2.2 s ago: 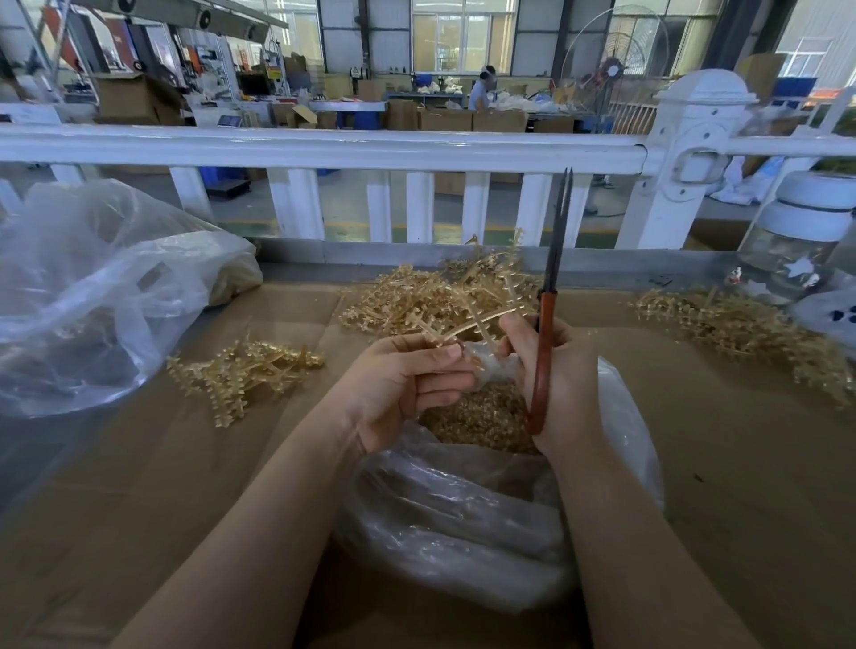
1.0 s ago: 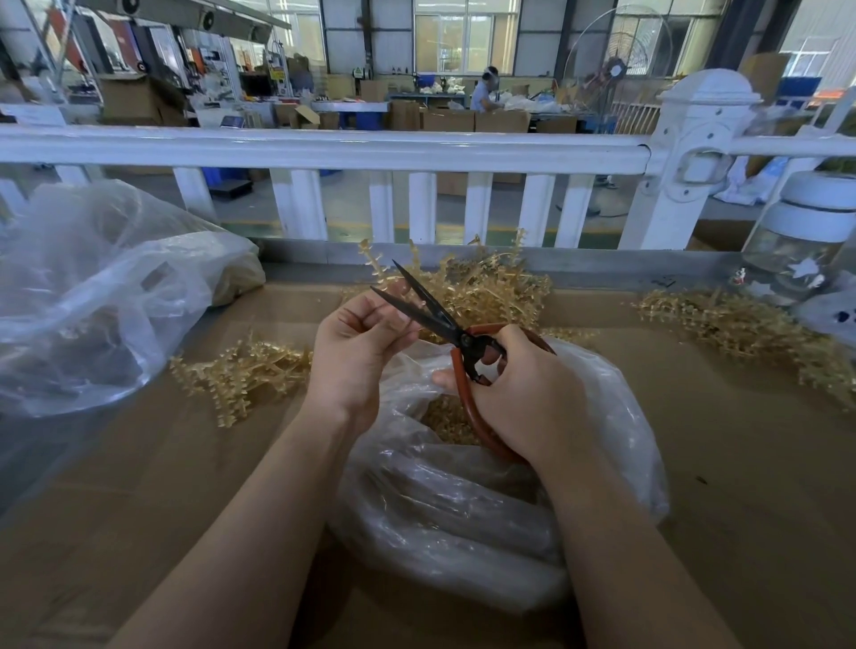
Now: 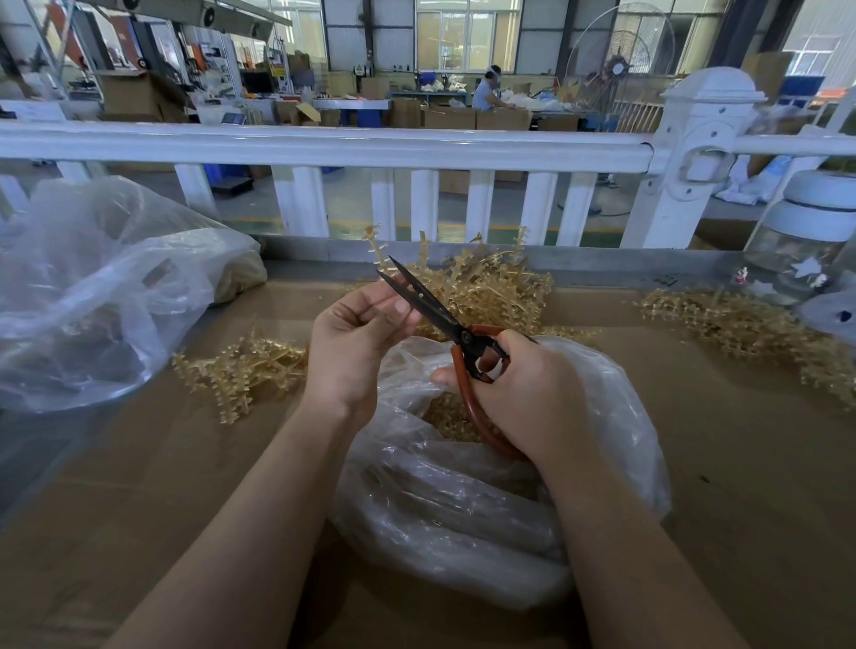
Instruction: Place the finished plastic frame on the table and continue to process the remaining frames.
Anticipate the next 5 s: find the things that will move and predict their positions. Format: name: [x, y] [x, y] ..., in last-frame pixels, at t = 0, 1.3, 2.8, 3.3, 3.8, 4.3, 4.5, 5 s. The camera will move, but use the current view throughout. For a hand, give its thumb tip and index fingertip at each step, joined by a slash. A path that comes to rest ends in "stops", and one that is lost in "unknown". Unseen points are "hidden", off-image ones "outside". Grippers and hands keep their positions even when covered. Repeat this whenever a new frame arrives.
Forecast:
gold plastic branch frame: [417, 285] [421, 285] [423, 303] stops
left hand: [405, 307]/[410, 291] [414, 313]/[422, 306] [406, 306]/[411, 301] [404, 302]/[401, 298] [410, 310]/[403, 301] [409, 306]/[403, 292] stops

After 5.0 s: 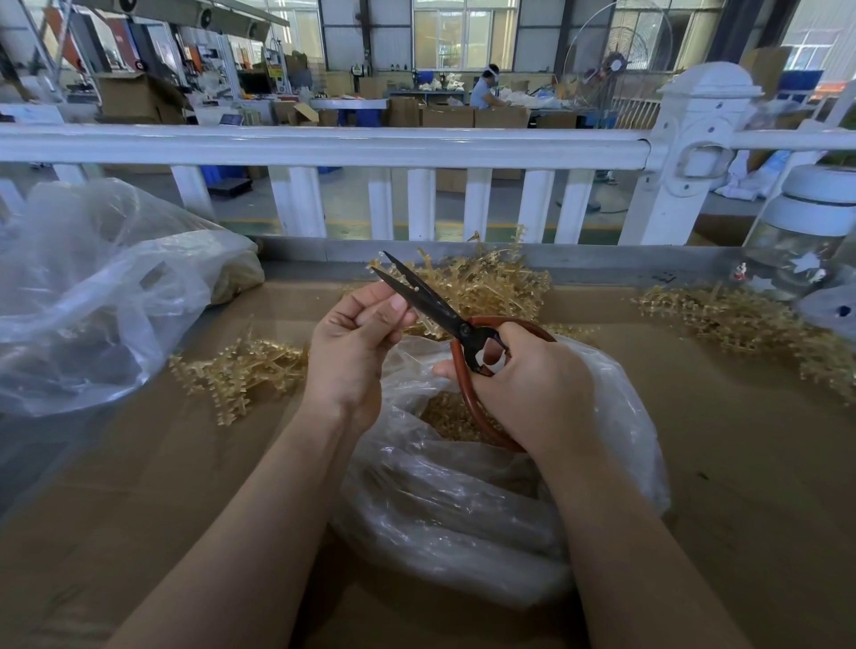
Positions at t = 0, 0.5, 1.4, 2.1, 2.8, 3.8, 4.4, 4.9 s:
gold plastic branch frame: [420, 297] [422, 305] [427, 312] [420, 319] stops
left hand: [404, 303]/[402, 289] [414, 314]/[414, 308] [419, 312]/[426, 308] [415, 309]/[411, 326] [392, 312]/[398, 322] [417, 330]/[428, 325] [410, 331]/[421, 328] [400, 307]/[412, 308]

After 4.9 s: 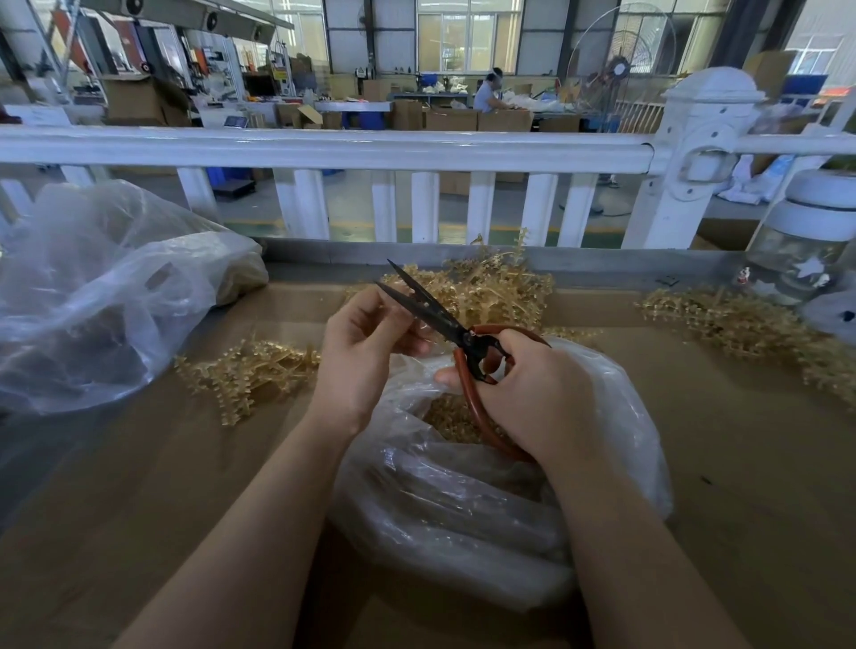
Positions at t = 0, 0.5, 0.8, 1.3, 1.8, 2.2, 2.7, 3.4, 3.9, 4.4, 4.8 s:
red-handled scissors: [467, 340] [466, 341] [466, 343] [464, 342] [466, 342] [465, 344] [462, 349] [463, 350] [463, 350] [470, 339] [485, 329]
gold plastic branch frame: [424, 321] [422, 327] [421, 329] [423, 332] [424, 333] [423, 334] [425, 338] [425, 338] [425, 338] [417, 335] [427, 336]
left hand: [404, 308]/[416, 310] [397, 311]/[418, 306] [396, 314]/[417, 304] [395, 311]/[415, 310] [397, 311]/[415, 307] [397, 311]/[419, 309] [397, 311]/[413, 314] [390, 307]/[408, 312] [391, 307]/[410, 312] [378, 302]/[400, 300] [373, 296]/[397, 291]
right hand: [437, 368]/[477, 363] [434, 365]/[475, 351] [436, 367]/[473, 352] [435, 369]/[483, 376] [434, 373]/[487, 377] [431, 369]/[479, 375] [433, 365]/[466, 364] [446, 365]/[471, 371] [446, 368]/[472, 368] [438, 361]/[482, 374] [464, 339]/[485, 362]

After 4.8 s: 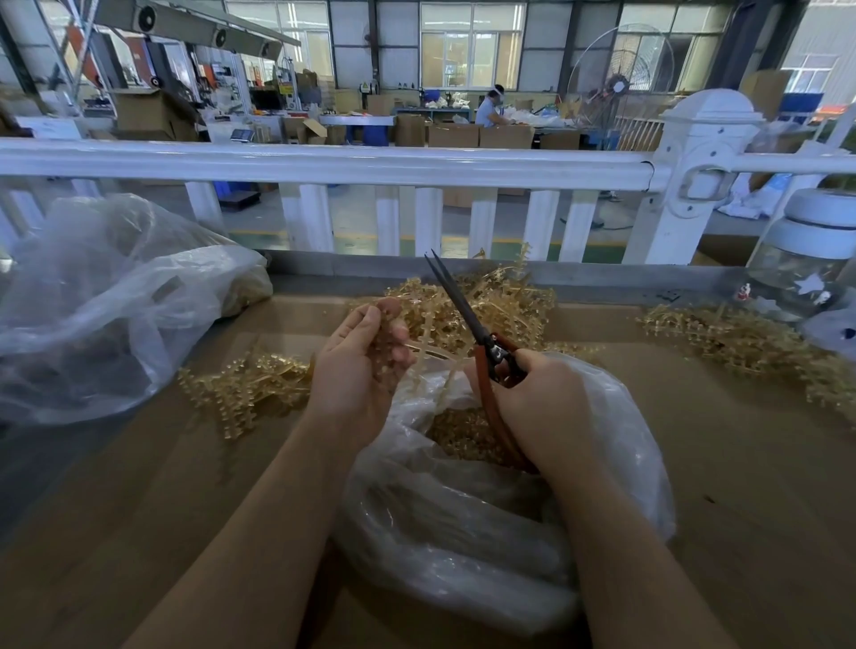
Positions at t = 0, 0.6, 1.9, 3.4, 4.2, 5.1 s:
red-handled scissors: [488, 345] [524, 322] [551, 313] [543, 316] [502, 338] [497, 341]
gold plastic branch frame: [431, 352] [441, 355] [454, 352] [286, 343] [263, 372] [263, 372]
left hand: [377, 311]/[401, 306] [387, 312]/[415, 310] [417, 326]/[430, 307] [238, 320]/[241, 312] [402, 356]/[402, 320] [419, 356]/[396, 372]
right hand: [467, 355]/[488, 378] [492, 348]/[492, 358] [510, 338]/[502, 362] [504, 338]/[502, 351] [490, 345]/[505, 365] [485, 347]/[500, 367]

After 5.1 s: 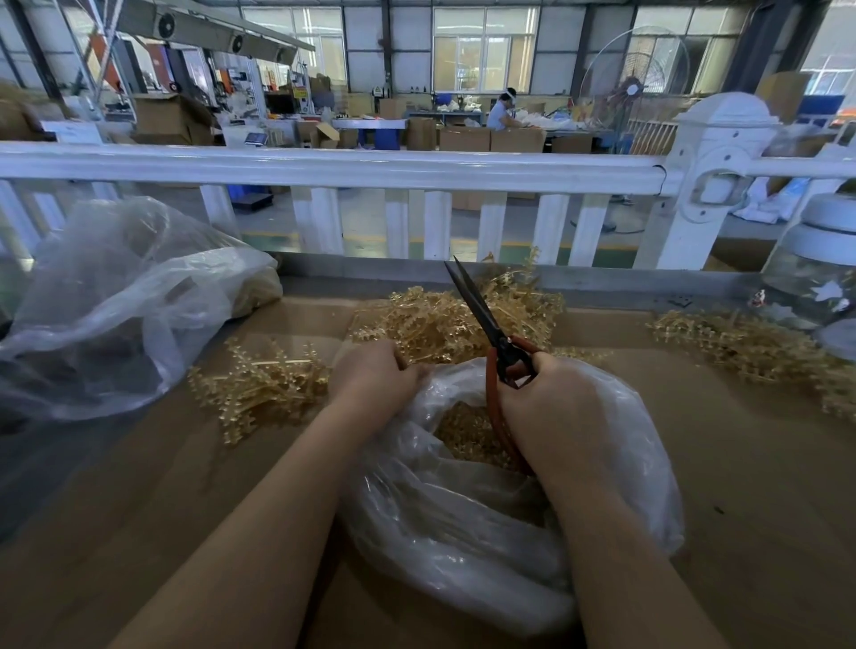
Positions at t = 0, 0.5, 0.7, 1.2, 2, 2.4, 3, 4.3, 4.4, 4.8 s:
red-handled scissors: [502, 345] [498, 349] [499, 349] [508, 344] [555, 316] [549, 315] [553, 312] [528, 320] stops
gold plastic branch frame: [421, 329] [421, 329] [422, 325] [432, 302] [437, 320] [460, 324] [452, 330] [437, 335] stops
left hand: [424, 359]/[401, 375] [405, 370]/[393, 376] [407, 340]/[393, 365] [378, 261]/[396, 261] [448, 337]/[456, 357] [455, 345]/[459, 356] [470, 369]/[426, 332] [489, 372]/[486, 378] [493, 376]/[489, 385] [483, 388]/[490, 381]
right hand: [489, 351]/[504, 372] [485, 351]/[503, 372] [485, 353]/[502, 374] [495, 350]/[508, 369] [527, 314]/[502, 341] [501, 331]/[502, 354] [498, 347]/[501, 341] [481, 351]/[489, 357] [477, 352]/[485, 356] [481, 345]/[486, 346]

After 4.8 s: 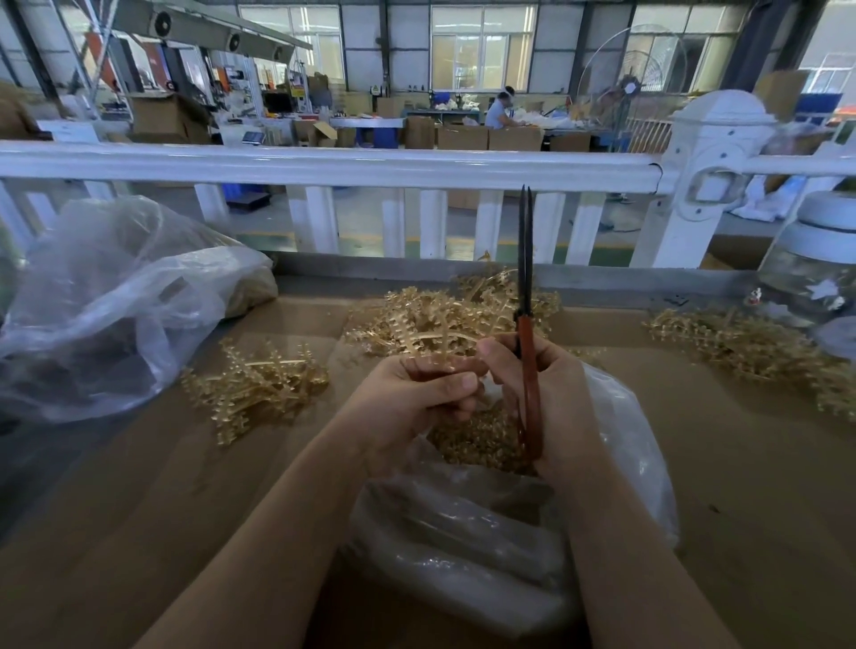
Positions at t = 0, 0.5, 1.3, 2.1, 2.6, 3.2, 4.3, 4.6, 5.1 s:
red-handled scissors: [524, 317] [510, 326] [475, 361] [474, 363] [476, 364] [474, 359] [494, 346] [487, 340] [509, 331]
gold plastic branch frame: [431, 332] [420, 321] [389, 312] [390, 311] [389, 313] [390, 312] [407, 316] [422, 330] [443, 326]
left hand: [477, 387]/[484, 381] [446, 353]/[445, 338] [422, 332]/[424, 321] [421, 336]/[417, 328] [422, 339]/[417, 332] [426, 341]/[425, 329] [439, 349]/[434, 335] [466, 370]/[463, 359] [426, 333]/[409, 326]
right hand: [475, 344]/[480, 346] [470, 345]/[491, 356] [443, 385]/[479, 381] [440, 386]/[486, 392] [444, 387]/[483, 383] [440, 379]/[488, 389] [457, 364]/[484, 368] [463, 364]/[471, 375] [480, 356]/[477, 362]

